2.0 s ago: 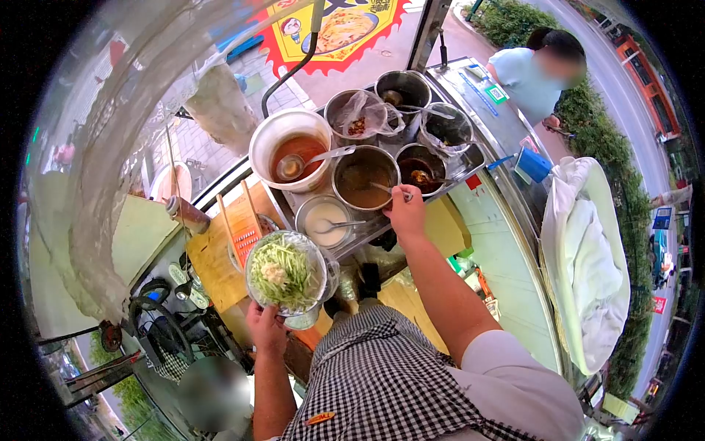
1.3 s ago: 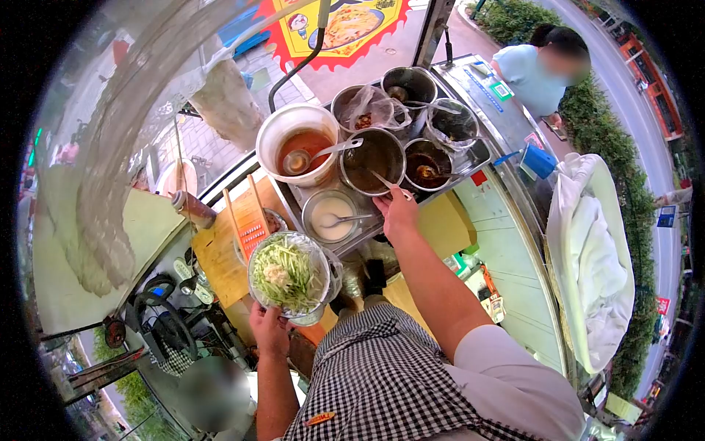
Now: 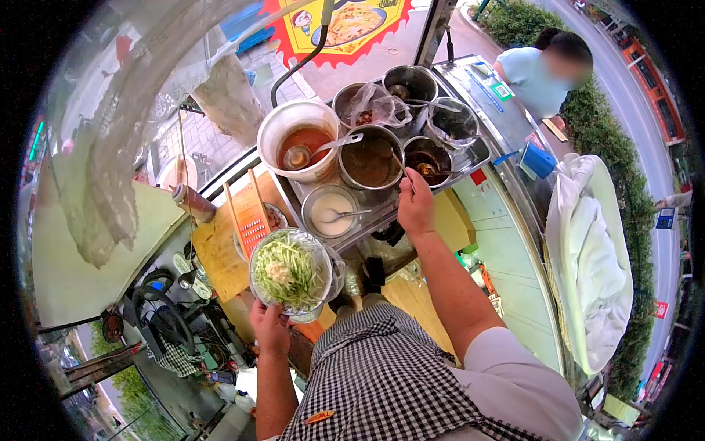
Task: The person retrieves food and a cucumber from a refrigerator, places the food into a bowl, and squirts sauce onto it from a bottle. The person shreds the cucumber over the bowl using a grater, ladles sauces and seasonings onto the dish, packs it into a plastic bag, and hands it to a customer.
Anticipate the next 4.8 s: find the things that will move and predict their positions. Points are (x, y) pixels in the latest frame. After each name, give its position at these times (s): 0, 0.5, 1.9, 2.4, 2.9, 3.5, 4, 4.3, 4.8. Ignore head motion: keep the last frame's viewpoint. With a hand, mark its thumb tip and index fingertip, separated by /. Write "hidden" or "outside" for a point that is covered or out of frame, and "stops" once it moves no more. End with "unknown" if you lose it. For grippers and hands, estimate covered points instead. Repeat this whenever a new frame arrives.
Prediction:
plastic-lined bowl of noodles and shredded cucumber: (291, 271) (295, 269) (295, 255) (293, 253) (296, 247) (328, 219) (337, 212) (332, 215) (315, 225)
metal sesame sauce ladle: (394, 157) (389, 157) (381, 158) (382, 173) (370, 175) (357, 182) (364, 188) (386, 167) (379, 170)
left hand: (275, 298)/(272, 287) (280, 299)/(275, 283) (280, 283)/(276, 271) (277, 283)/(274, 269) (279, 276)/(277, 262) (306, 244)/(306, 236) (317, 236)/(316, 229) (312, 239)/(310, 230) (295, 255)/(288, 235)
right hand: (405, 179)/(412, 166) (401, 165)/(406, 167) (390, 175)/(391, 167) (391, 186)/(393, 182) (406, 179)/(398, 179) (418, 209)/(409, 198) (419, 231)/(414, 214) (443, 187)/(430, 184) (385, 187)/(383, 183)

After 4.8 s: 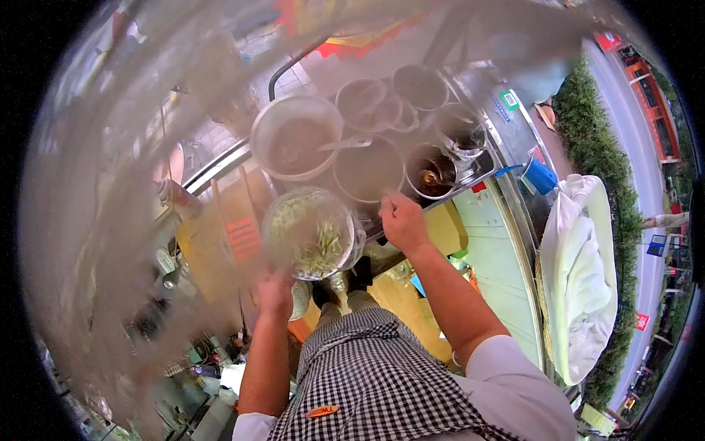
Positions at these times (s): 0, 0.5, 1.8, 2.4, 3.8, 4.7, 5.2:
plastic-lined bowl of noodles and shredded cucumber: (310, 233) (310, 229) (334, 218) (305, 237) (336, 221) (337, 220) (330, 222)
metal sesame sauce ladle: (383, 181) (374, 183) (390, 192) (389, 179) (360, 211) (360, 210) (394, 181)
left hand: (287, 265)/(279, 242) (287, 259)/(284, 243) (309, 246)/(308, 231) (284, 267)/(280, 251) (311, 245)/(310, 238) (311, 244)/(311, 236) (304, 249)/(303, 239)
right hand: (387, 198)/(384, 193) (419, 192)/(407, 190) (456, 226)/(438, 218) (395, 197)/(396, 190) (410, 277)/(405, 255) (413, 280)/(408, 260) (451, 220)/(437, 212)

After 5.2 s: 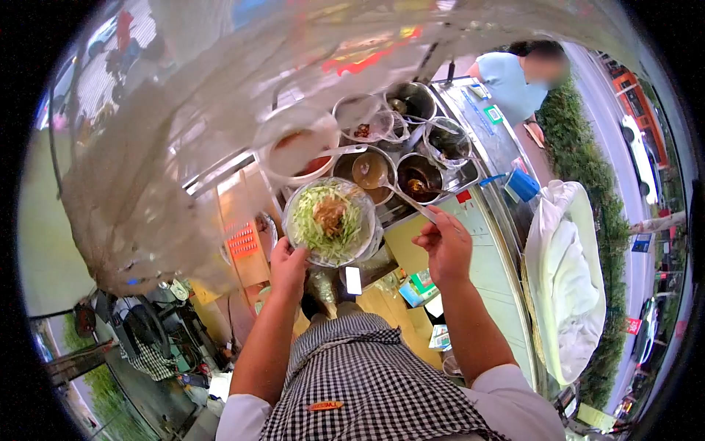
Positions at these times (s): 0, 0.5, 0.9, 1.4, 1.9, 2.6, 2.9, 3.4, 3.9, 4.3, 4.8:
plastic-lined bowl of noodles and shredded cucumber: (329, 222) (305, 245) (302, 254) (308, 260) (352, 242) (388, 227) (392, 226) (385, 230) (409, 217) (429, 206) (435, 198)
metal sesame sauce ladle: (389, 184) (374, 196) (372, 182) stops
small metal chili oil spoon: hidden hidden hidden hidden hidden (462, 159) (462, 156) (458, 155) (467, 152) (474, 150) (493, 167)
left hand: (304, 246)/(303, 237) (283, 278)/(279, 255) (277, 288)/(277, 268) (282, 286)/(283, 267) (331, 275)/(328, 253) (376, 260)/(367, 240) (380, 260)/(373, 242) (372, 265)/(365, 252) (395, 246)/(388, 228) (415, 230)/(407, 214) (419, 220)/(414, 208)
right hand: (441, 215)/(428, 209) (409, 204)/(407, 200) (435, 217)/(431, 213) (425, 230)/(424, 224) (465, 200)/(464, 200) (472, 158)/(471, 159) (473, 152)/(468, 151) (469, 155)/(463, 156) (489, 154)/(482, 154) (500, 156)/(493, 155) (530, 170)/(522, 168)

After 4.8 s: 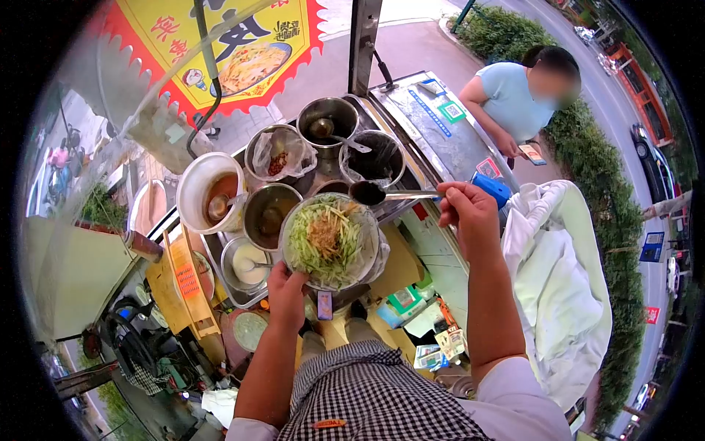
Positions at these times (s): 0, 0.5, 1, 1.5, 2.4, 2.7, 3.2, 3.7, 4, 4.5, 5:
plastic-lined bowl of noodles and shredded cucumber: (329, 241) (337, 242) (327, 241) (323, 249) (338, 231) (344, 228) (324, 234) (292, 240) (290, 244) (293, 249) (296, 250)
small metal chili oil spoon: (391, 195) (370, 213) (397, 174) (394, 174) (397, 181) (374, 201) (395, 174) (387, 173) (384, 168) (374, 158) (378, 151)
left hand: (304, 272)/(305, 257) (312, 267)/(313, 254) (303, 272)/(301, 255) (299, 282)/(297, 263) (313, 259)/(312, 244) (320, 255)/(319, 241) (300, 264)/(298, 249) (267, 271)/(266, 253) (264, 273)/(263, 258) (268, 279)/(265, 263) (271, 281)/(268, 263)
right hand: (452, 189)/(440, 188) (435, 225)/(425, 220) (444, 182)/(435, 180) (406, 165)/(405, 164) (452, 178)/(441, 177) (435, 208)/(426, 202) (435, 181)/(427, 179) (398, 169)/(394, 168) (394, 165)/(391, 165) (381, 154)/(377, 156) (384, 142)/(381, 144)

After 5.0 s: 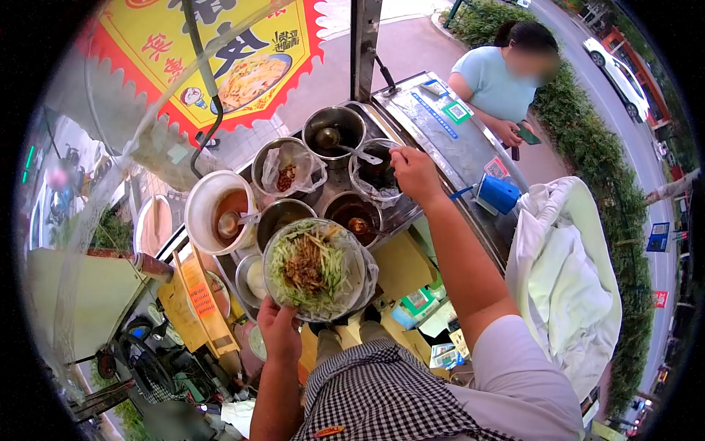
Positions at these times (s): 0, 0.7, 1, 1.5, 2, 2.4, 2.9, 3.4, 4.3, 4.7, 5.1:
plastic-lined bowl of noodles and shredded cucumber: (314, 269) (315, 272) (315, 271) (318, 266) (310, 266) (294, 273) (286, 275) (286, 263) (294, 249) (296, 253) (292, 257)
long steel dark sauce ladle: (343, 147) (343, 147) (343, 147) (343, 147) (342, 146) (347, 137) (349, 138) (357, 138) (323, 208) (316, 224) (312, 216)
left hand: (292, 302)/(287, 284) (292, 307)/(288, 287) (293, 306)/(290, 287) (295, 298)/(291, 283) (288, 302)/(283, 285) (275, 307)/(271, 288) (267, 312)/(264, 292) (267, 298)/(264, 284) (275, 285)/(275, 273) stops
right hand: (395, 153)/(392, 155) (400, 158)/(408, 154) (418, 134)/(416, 141) (429, 129)/(440, 122) (363, 150)/(364, 154) (367, 140)/(367, 134) (370, 142)/(368, 137) (388, 145)/(386, 141) (436, 257)/(427, 249) (428, 306)/(417, 312) (436, 314)/(427, 316)

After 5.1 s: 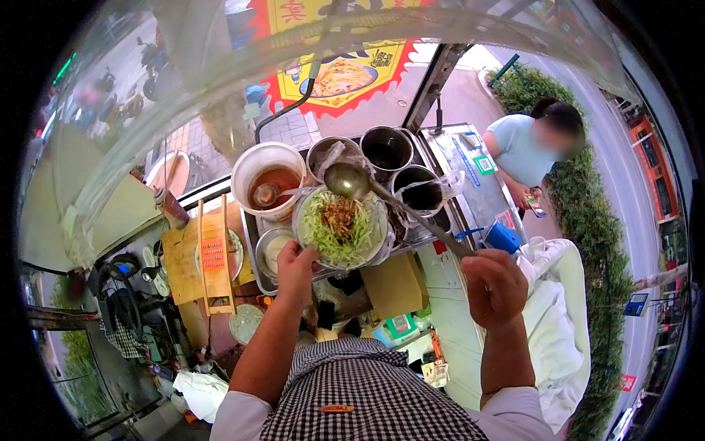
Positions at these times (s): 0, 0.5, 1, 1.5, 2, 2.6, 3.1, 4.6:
plastic-lined bowl of noodles and shredded cucumber: (340, 226) (318, 235) (253, 258) (218, 250) (174, 268) (180, 257) (207, 240) (205, 252)
long steel dark sauce ladle: (381, 192) (401, 165) hidden hidden hidden hidden hidden hidden
large flat-handled metal ladle: (282, 193) (282, 193) (285, 191) (287, 190) (282, 187) (277, 192) (240, 201) (290, 197)
left hand: (314, 248)/(315, 239) (291, 263)/(292, 252) (231, 290)/(231, 275) (192, 293)/(191, 282) (167, 295)/(165, 285) (171, 281)/(172, 270) (192, 263)/(193, 251) (190, 277)/(191, 267)
right hand: (470, 268)/(469, 260) (435, 181)/(432, 177) (387, 178)/(398, 174) (289, 178)/(291, 181) (279, 195)/(283, 192) (306, 183)/(302, 184) (276, 201)/(276, 192) (292, 189)/(292, 189)

